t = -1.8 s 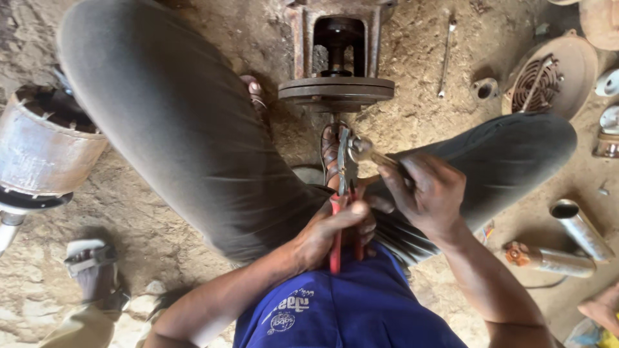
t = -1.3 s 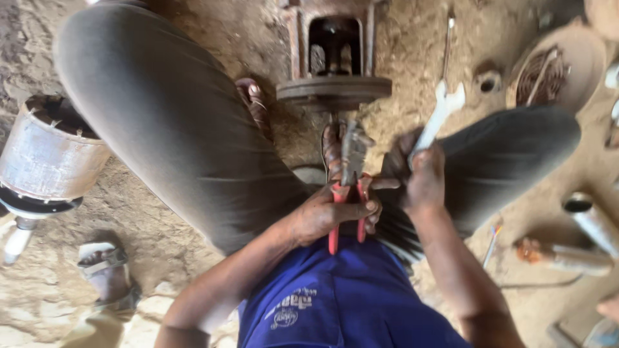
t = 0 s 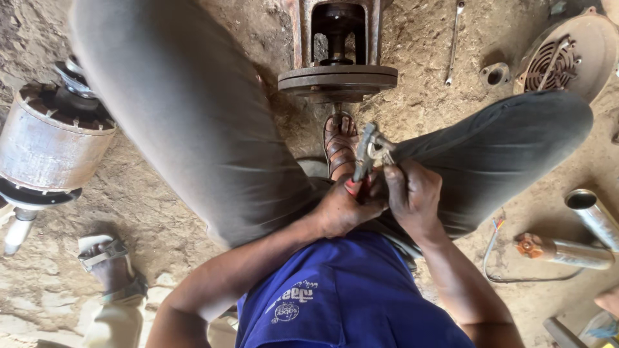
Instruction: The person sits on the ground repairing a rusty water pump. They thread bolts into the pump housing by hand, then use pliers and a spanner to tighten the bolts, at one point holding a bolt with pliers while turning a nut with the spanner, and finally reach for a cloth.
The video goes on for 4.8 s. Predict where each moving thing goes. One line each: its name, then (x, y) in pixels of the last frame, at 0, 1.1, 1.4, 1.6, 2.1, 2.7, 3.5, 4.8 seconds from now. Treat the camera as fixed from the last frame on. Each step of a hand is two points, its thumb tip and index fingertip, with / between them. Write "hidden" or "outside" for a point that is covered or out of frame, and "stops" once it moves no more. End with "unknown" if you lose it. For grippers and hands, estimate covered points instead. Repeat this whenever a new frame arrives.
red-handled pliers: (360, 172) (373, 191) (379, 202) (381, 201) (380, 197) (359, 163) (372, 175) (326, 165)
open-ended steel spanner: (390, 164) (396, 179) (406, 169) (413, 162) (433, 141) (399, 154) (419, 125) (351, 180)
steel bolt with nut: (380, 141) (397, 168) (405, 180) (407, 181) (406, 177) (379, 131) (398, 147) (335, 140)
left hand: (382, 207)/(371, 195) (389, 216)/(390, 202) (394, 222)/(386, 216) (396, 223)/(380, 221) (399, 228)/(385, 217) (386, 194)/(372, 189) (392, 210)/(375, 199) (363, 166)/(356, 156)
right hand: (392, 163)/(397, 177) (393, 172)/(399, 170) (401, 183)/(412, 163) (405, 183)/(419, 161) (439, 130)/(468, 95) (425, 139)/(419, 165) (425, 110)/(435, 119) (360, 189)/(356, 196)

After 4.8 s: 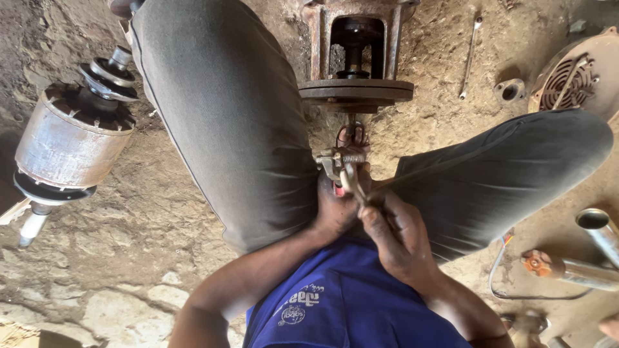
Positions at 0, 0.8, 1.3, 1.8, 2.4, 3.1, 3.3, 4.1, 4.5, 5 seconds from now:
red-handled pliers: (336, 180) (346, 171) (352, 164) (371, 168) (359, 165) (363, 161) (365, 167) (458, 95) (439, 96) (436, 94)
open-ended steel spanner: (361, 198) (379, 226) (377, 160) (428, 111) (464, 71) (405, 111) (404, 115) hidden hidden hidden
steel bolt with nut: (346, 157) (370, 166) (367, 142) (394, 129) (357, 115) (374, 121) (378, 124) hidden hidden hidden
small yellow and blue box: hidden hidden hidden hidden hidden hidden hidden hidden (487, 203) (472, 194)
steel ring spanner: hidden hidden hidden hidden hidden hidden hidden hidden (506, 222) (493, 217)
left hand: (373, 182)/(366, 172) (367, 172)/(349, 157) (376, 179)/(366, 169) (396, 199)/(377, 190) (372, 196)/(371, 180) (378, 196)/(378, 169) (377, 199)/(380, 168) (452, 111)/(450, 87) (389, 136)/(390, 126) (384, 139)/(384, 130)
right hand: (370, 209)/(365, 214) (374, 235)/(354, 214) (376, 162)/(382, 152) (442, 62)/(441, 61) (454, 59)/(445, 64) (405, 115)/(402, 126) (409, 122)/(409, 131) outside (478, 139)/(471, 138) (472, 179)/(486, 172)

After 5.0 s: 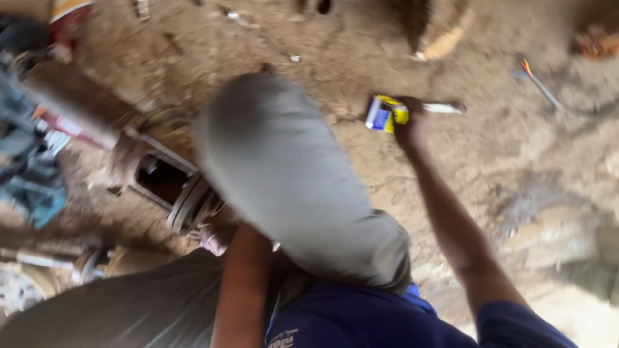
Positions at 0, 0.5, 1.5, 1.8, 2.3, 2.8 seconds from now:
red-handled pliers: (269, 92) (256, 104) (256, 108) (259, 103) (268, 82) (298, 82)
steel bolt with nut: hidden (292, 117) (288, 109) (300, 82) (240, 55) (285, 18)
small yellow and blue box: (387, 114) (383, 109) (376, 101) (373, 109) (377, 101) (377, 101)
steel ring spanner: (430, 107) hidden hidden (351, 79) (345, 79) (345, 79)
left hand: (288, 155)/(283, 147) (297, 113)/(291, 106) (291, 103)/(286, 103) (301, 73)/(298, 68) (238, 52)/(232, 50) (279, 9)/(278, 3)
right hand: (376, 102)/(377, 83) (400, 121)/(401, 107) (392, 135)/(395, 126) (337, 91)/(340, 81) (262, 131)/(274, 123) (301, 101)/(301, 71)

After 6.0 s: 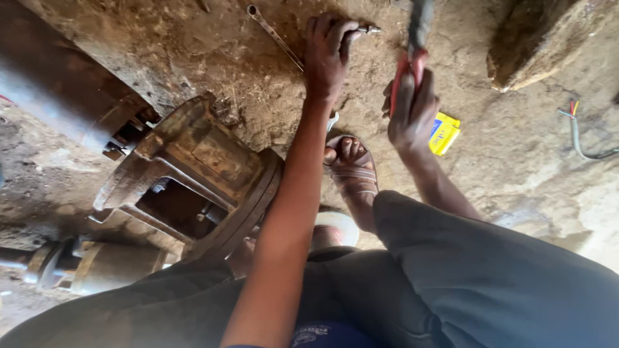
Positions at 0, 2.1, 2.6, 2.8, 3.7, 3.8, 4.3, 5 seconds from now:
red-handled pliers: (413, 60) (383, 67) (396, 64) (388, 61) (386, 68) (381, 62) (390, 70) (378, 66)
right hand: (403, 75)/(395, 80) (396, 78)/(392, 76) (391, 80)/(389, 79) (382, 94)/(379, 76) (389, 80)/(387, 84) (380, 82)/(381, 87) (392, 83)/(388, 84) (377, 96)/(378, 93)

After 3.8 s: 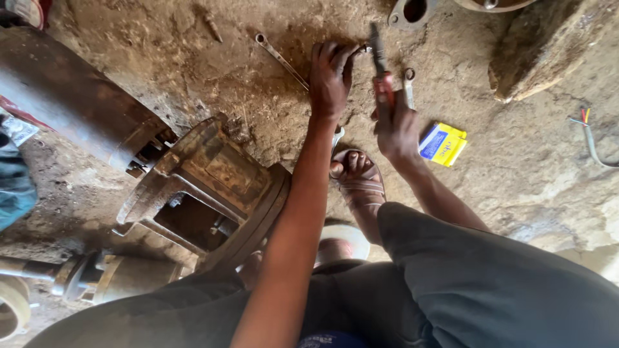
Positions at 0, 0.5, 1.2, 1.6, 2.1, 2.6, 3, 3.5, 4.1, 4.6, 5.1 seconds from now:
red-handled pliers: (383, 79) (392, 87) (381, 83) (393, 89) (397, 89) (391, 90) (411, 96) (379, 92) (399, 92) (378, 96) (397, 91)
steel bolt with nut: (364, 48) (368, 48) (361, 52) (373, 58) (372, 60) (369, 66) (372, 59) (360, 59) (373, 64) (365, 61) (371, 65)
left hand: (361, 32)/(367, 14) (364, 33)/(367, 16) (364, 38)/(367, 24) (368, 46)/(371, 32) (369, 45)/(373, 31) (365, 64)/(387, 28) (369, 46)/(369, 32) (365, 49)/(366, 37) (366, 50)/(369, 40) (368, 55)/(375, 36) (370, 53)/(376, 39)
right hand: (384, 97)/(384, 103) (394, 99)/(391, 99) (381, 111)/(382, 108) (384, 111)/(385, 90) (393, 102)/(390, 111) (391, 104)/(383, 108) (408, 105)/(402, 107) (385, 110)/(381, 124) (392, 106)/(390, 110) (382, 113)/(381, 121) (393, 111)/(391, 117)

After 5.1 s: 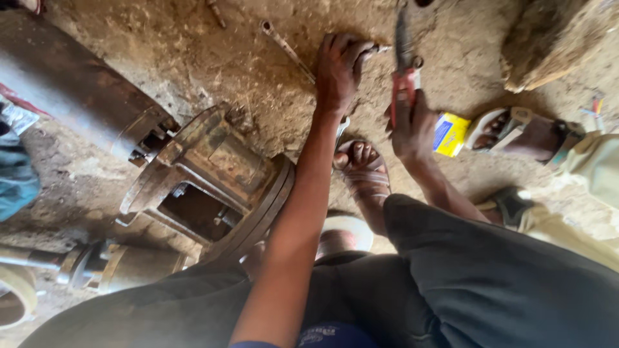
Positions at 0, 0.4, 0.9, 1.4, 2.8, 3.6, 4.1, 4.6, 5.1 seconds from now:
red-handled pliers: (404, 77) (418, 78) (397, 83) (399, 81) (390, 82) (413, 79) (393, 82) (401, 81) (388, 83)
left hand: (379, 36)/(385, 21) (377, 36)/(383, 22) (375, 41)/(380, 28) (373, 41)/(375, 29) (368, 49)/(372, 39) (362, 53)/(369, 46) (367, 54)/(367, 45) (368, 49)/(371, 38) (374, 51)/(369, 35)
right hand: (401, 98)/(398, 105) (410, 90)/(401, 101) (392, 101)/(393, 111) (398, 96)/(395, 105) (395, 97)/(393, 110) (401, 93)/(396, 104) (398, 94)/(393, 108) (397, 93)/(389, 102) (388, 98)/(386, 105)

